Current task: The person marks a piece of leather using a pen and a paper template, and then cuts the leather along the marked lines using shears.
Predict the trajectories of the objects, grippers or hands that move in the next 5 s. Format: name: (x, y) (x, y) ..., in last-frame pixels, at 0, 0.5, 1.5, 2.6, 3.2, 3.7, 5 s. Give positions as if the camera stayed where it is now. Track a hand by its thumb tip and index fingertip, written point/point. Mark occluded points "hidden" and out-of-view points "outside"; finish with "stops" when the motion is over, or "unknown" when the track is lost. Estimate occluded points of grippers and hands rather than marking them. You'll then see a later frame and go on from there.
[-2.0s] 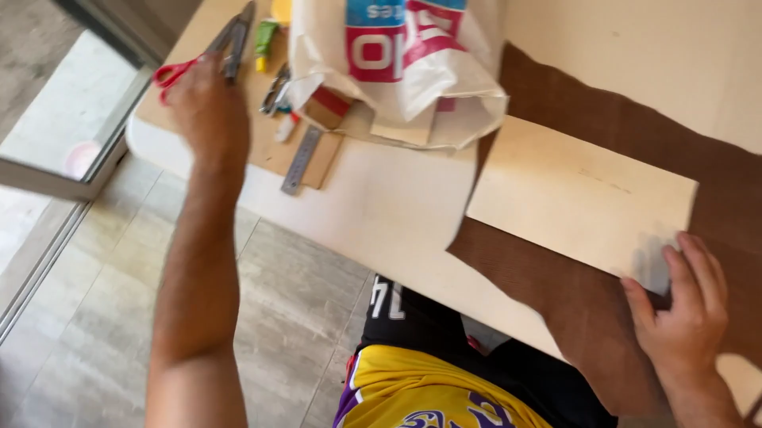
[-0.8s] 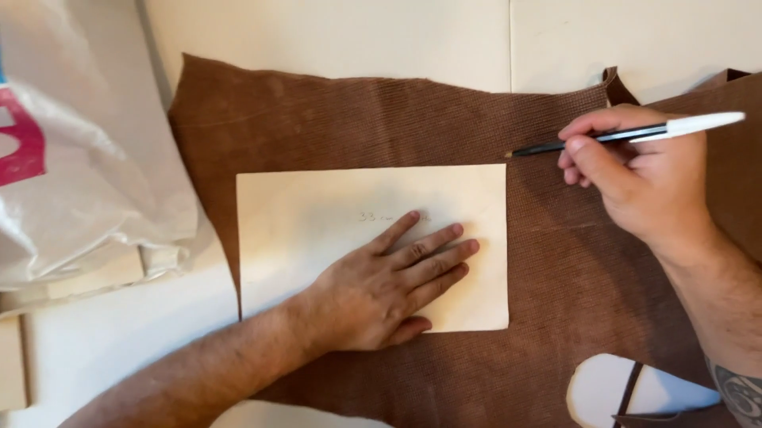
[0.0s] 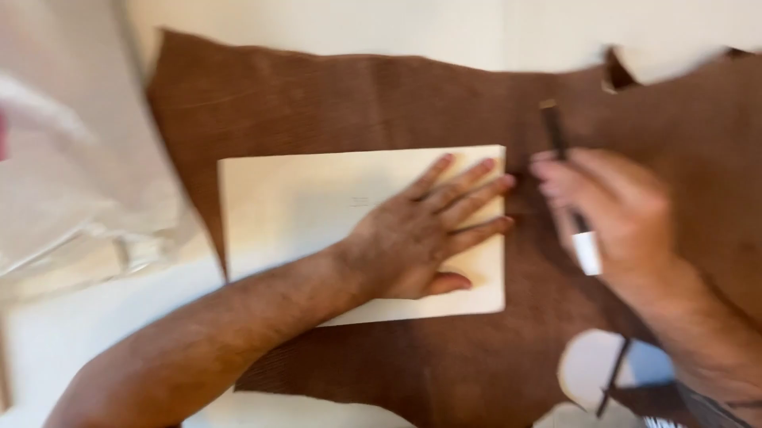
black ballpoint pen with white cap: (569, 188) (639, 125) (606, 129) (562, 136) (565, 140) (542, 135) (523, 136)
left hand: (470, 290)/(512, 221) (477, 288)/(515, 221) (477, 286)/(509, 199) (477, 288)/(505, 197) (477, 287)/(503, 196) (469, 264)/(467, 212) (413, 279)/(440, 215)
right hand: (553, 181)/(543, 168) (584, 113)/(574, 116) (560, 113)/(546, 129) (515, 123)/(505, 134) (525, 122)/(515, 137) (501, 122)/(492, 138) (484, 122)/(480, 138)

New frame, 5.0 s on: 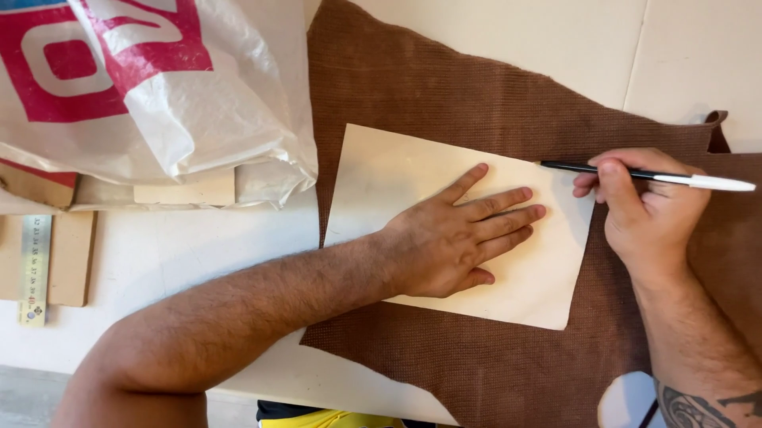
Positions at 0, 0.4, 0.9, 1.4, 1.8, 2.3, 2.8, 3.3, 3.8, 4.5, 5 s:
black ballpoint pen with white cap: (644, 175) (546, 153) (546, 147) (484, 134) (463, 132) (415, 121) (402, 102) (386, 72) (375, 81) (369, 64) (364, 148)
left hand: (494, 283)/(533, 230) (492, 284)/(530, 230) (445, 299)/(463, 220) (443, 300)/(464, 221) (442, 302)/(466, 223) (440, 301)/(463, 221) (441, 300)/(463, 222) (439, 301)/(463, 221) (441, 301)/(463, 222) (442, 291)/(462, 214) (460, 304)/(460, 219)
right hand: (607, 153)/(596, 166) (508, 138)/(502, 146) (511, 137)/(506, 142) (438, 129)/(436, 131) (419, 125)/(414, 125) (373, 115)/(370, 119) (363, 101)/(358, 102) (351, 76)/(357, 95) (340, 91)/(347, 109) (339, 83)/(349, 112) (331, 168)/(333, 172)

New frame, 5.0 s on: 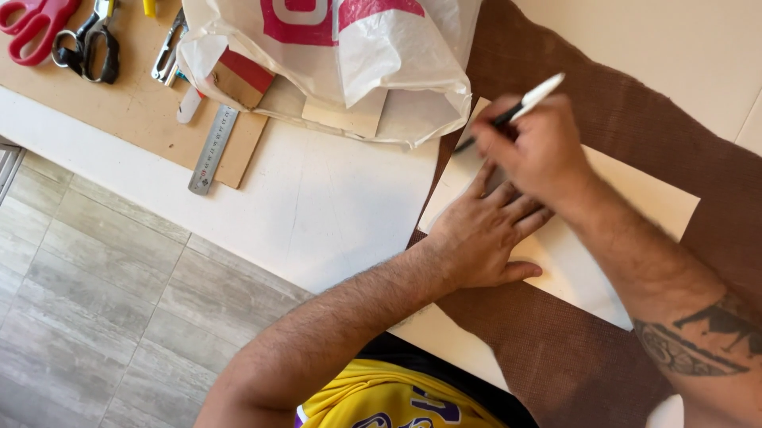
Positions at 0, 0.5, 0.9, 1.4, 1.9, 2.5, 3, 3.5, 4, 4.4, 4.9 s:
black ballpoint pen with white cap: (508, 114) (521, 106) (488, 127) (462, 166) (454, 178) (455, 184) (524, 158) (618, 270) (605, 302) (600, 303) (587, 307)
left hand: (545, 276)/(559, 205) (544, 275)/(555, 204) (543, 275)/(549, 205) (538, 271)/(532, 217) (541, 270)/(528, 220) (545, 270)/(525, 225) (547, 271)/(520, 229) (500, 241)/(524, 230) (467, 236)/(540, 245) (481, 229)/(533, 257) (480, 227)/(535, 257)
right hand: (474, 125)/(472, 130) (484, 106)/(487, 120) (454, 141)/(458, 151) (434, 179)/(434, 185) (428, 194)/(427, 195) (428, 195)/(427, 202) (476, 166)/(472, 166) (584, 262)/(575, 263) (563, 293)/(562, 291) (558, 293)/(558, 290) (545, 295)/(548, 288)

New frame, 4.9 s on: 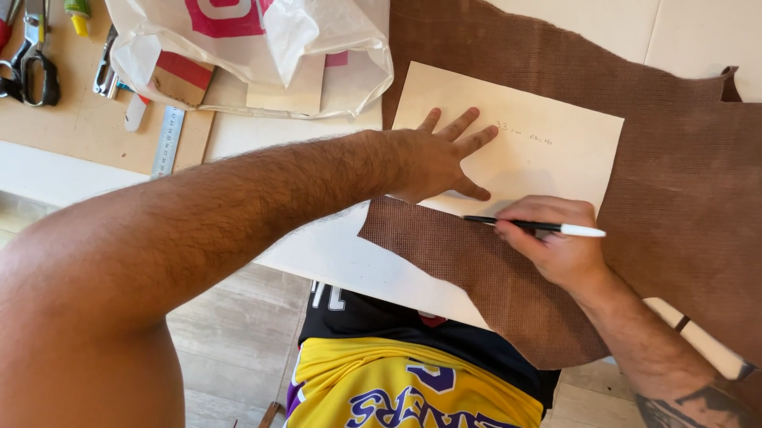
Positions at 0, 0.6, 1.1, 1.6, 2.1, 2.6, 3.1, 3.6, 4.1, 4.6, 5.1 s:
black ballpoint pen with white cap: (533, 226) (526, 232) (507, 229) (462, 219) (443, 221) (436, 218) (484, 206) (501, 208) (520, 214) (534, 216) (552, 219)
left hand: (428, 177)/(484, 195) (420, 189)/(457, 193) (413, 192)/(457, 193) (408, 193)/(457, 192) (408, 194)/(458, 191) (407, 194)/(462, 189) (429, 200)/(473, 190) (430, 201)/(478, 198) (429, 197)/(482, 198) (461, 208)/(472, 201) (465, 213)/(503, 211)
right hand: (496, 224)/(498, 217) (499, 235)/(501, 225) (480, 229)/(483, 223) (437, 221)/(439, 213) (421, 224)/(421, 218) (417, 220)/(417, 214) (463, 206)/(460, 204) (481, 208)/(477, 206) (497, 212)/(494, 210) (512, 213)/(508, 213) (531, 223)/(527, 218)

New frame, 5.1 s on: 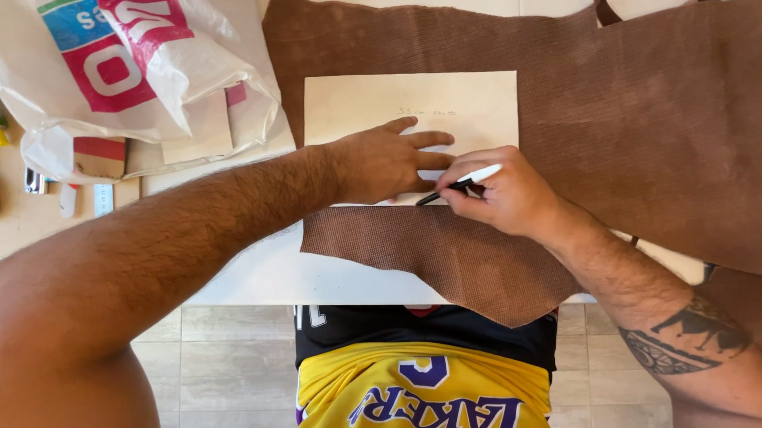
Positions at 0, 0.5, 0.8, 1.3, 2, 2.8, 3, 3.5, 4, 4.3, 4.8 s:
black ballpoint pen with white cap: (458, 184) (486, 178) (494, 183) (524, 182) (542, 178) (569, 178) (570, 177) (569, 174) (593, 169) (601, 250) (552, 260)
left hand: (395, 201)/(431, 189) (423, 198)/(453, 183) (439, 192)/(459, 192) (456, 194)/(479, 188) (470, 190)/(491, 190) (476, 188)/(502, 194) (477, 187)/(503, 194) (473, 186)/(500, 193) (478, 191)/(500, 193) (518, 205)/(496, 195) (511, 200)/(500, 195)
right hand: (440, 194)/(437, 189) (464, 185)/(464, 186) (474, 190)/(473, 189) (505, 186)/(501, 189) (527, 184)/(523, 185) (551, 183)/(543, 184) (552, 182)/(545, 182) (551, 180)/(544, 181) (568, 172)/(564, 173) (583, 237)/(582, 224) (544, 248)/(544, 243)

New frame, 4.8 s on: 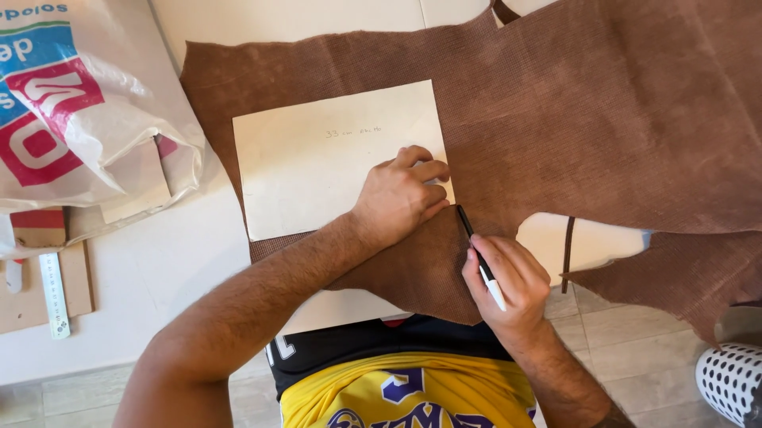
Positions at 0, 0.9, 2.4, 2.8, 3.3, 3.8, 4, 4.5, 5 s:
black ballpoint pen with white cap: (480, 257) (474, 235) (458, 188) (454, 166) (449, 140) (448, 135) (446, 122) (445, 117) (446, 115)
left hand: (446, 203)/(435, 200) (449, 200)/(436, 197) (435, 182)/(429, 151) (434, 182)/(428, 143) (433, 179)/(429, 128) stops
right hand: (472, 247)/(470, 242) (463, 229)/(463, 220) (448, 183)/(448, 173) (445, 161)/(446, 151) (440, 137)/(441, 126) (440, 131)/(439, 122) (437, 118)/(436, 111) (436, 113)/(436, 105) (436, 110)/(436, 103)

